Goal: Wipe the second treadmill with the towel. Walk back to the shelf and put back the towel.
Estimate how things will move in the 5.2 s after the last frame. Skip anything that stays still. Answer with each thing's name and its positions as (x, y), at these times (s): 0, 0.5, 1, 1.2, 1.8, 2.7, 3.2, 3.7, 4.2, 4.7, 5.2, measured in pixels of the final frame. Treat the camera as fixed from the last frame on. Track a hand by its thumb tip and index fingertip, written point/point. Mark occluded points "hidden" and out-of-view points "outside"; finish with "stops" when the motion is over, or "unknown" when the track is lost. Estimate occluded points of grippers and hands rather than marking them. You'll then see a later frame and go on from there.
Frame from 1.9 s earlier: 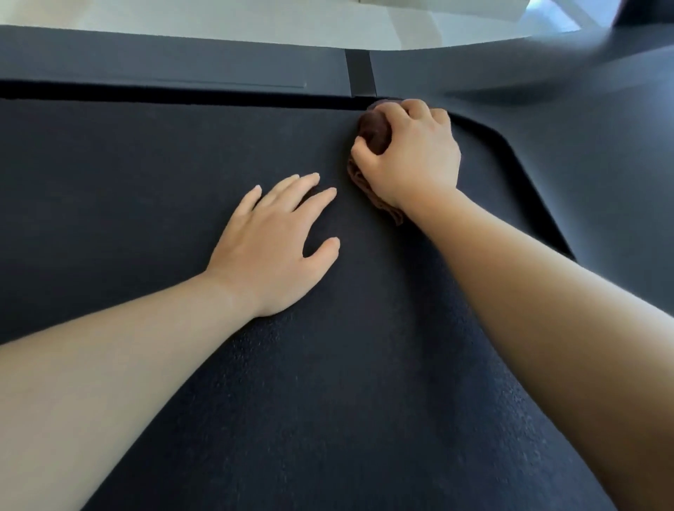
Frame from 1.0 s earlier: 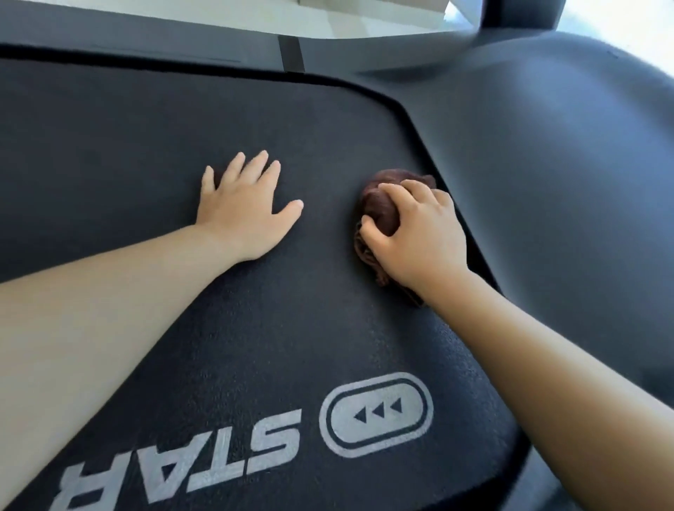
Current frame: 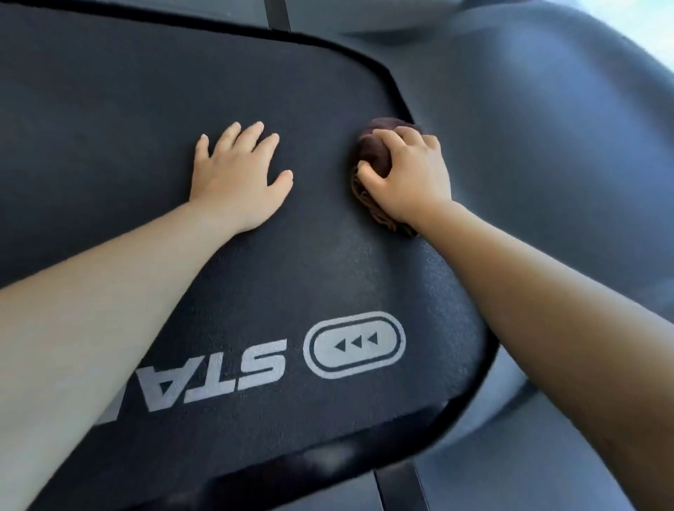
brown towel: (381, 172) (388, 325) (411, 282) (426, 307) (251, 342) (132, 284) outside outside hidden hidden hidden
left hand: (287, 168)/(271, 131) (294, 245)/(282, 192) (302, 296)/(299, 238) (302, 294)/(300, 238) (172, 312)/(187, 254) (70, 368)/(82, 295) outside unknown
right hand: (362, 161)/(375, 132) (359, 324)/(383, 274) (390, 271)/(413, 234) (404, 303)/(425, 260) (219, 369)/(243, 304) (92, 324)/(103, 262) outside outside unknown

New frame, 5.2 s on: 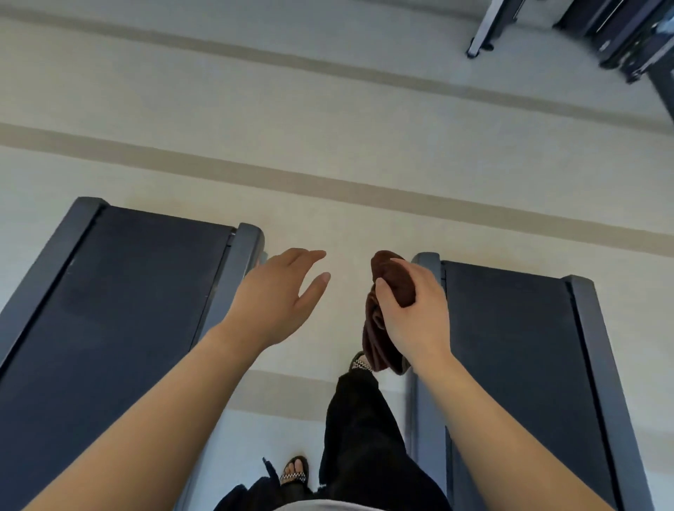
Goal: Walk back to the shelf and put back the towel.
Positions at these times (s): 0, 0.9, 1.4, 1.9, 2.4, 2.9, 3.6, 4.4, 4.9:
brown towel: (386, 310) (353, 58) outside outside outside outside outside outside outside
left hand: (326, 272)/(325, 247) (314, 36)/(306, 33) outside outside outside outside outside outside outside
right hand: (381, 279)/(386, 262) (341, 40)/(343, 33) outside outside outside outside outside outside outside

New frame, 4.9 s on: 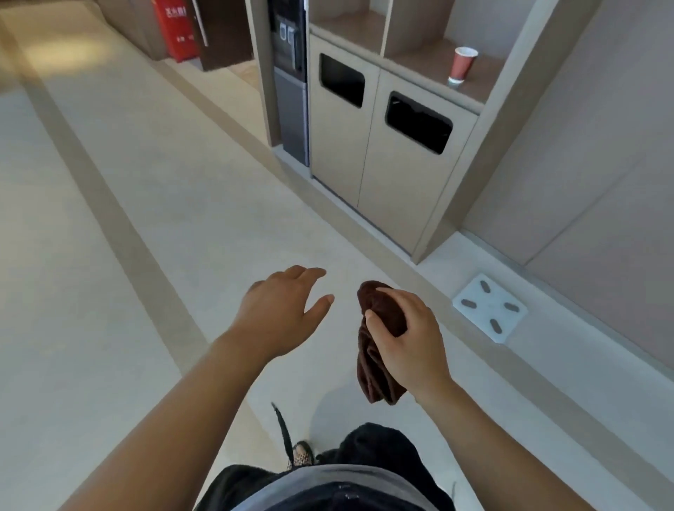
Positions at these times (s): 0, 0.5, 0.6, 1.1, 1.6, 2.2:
brown towel: (378, 339) (381, 164) (368, 140) (324, 70) (339, 36) (350, 15)
left hand: (332, 291)/(327, 263) (355, 134)/(353, 126) (343, 115)/(340, 109) (288, 50)/(284, 48) (312, 0)/outside outside
right hand: (371, 313)/(375, 291) (377, 144)/(380, 143) (362, 121)/(364, 122) (317, 55)/(320, 56) (337, 26)/(341, 24) (345, 3)/(353, 7)

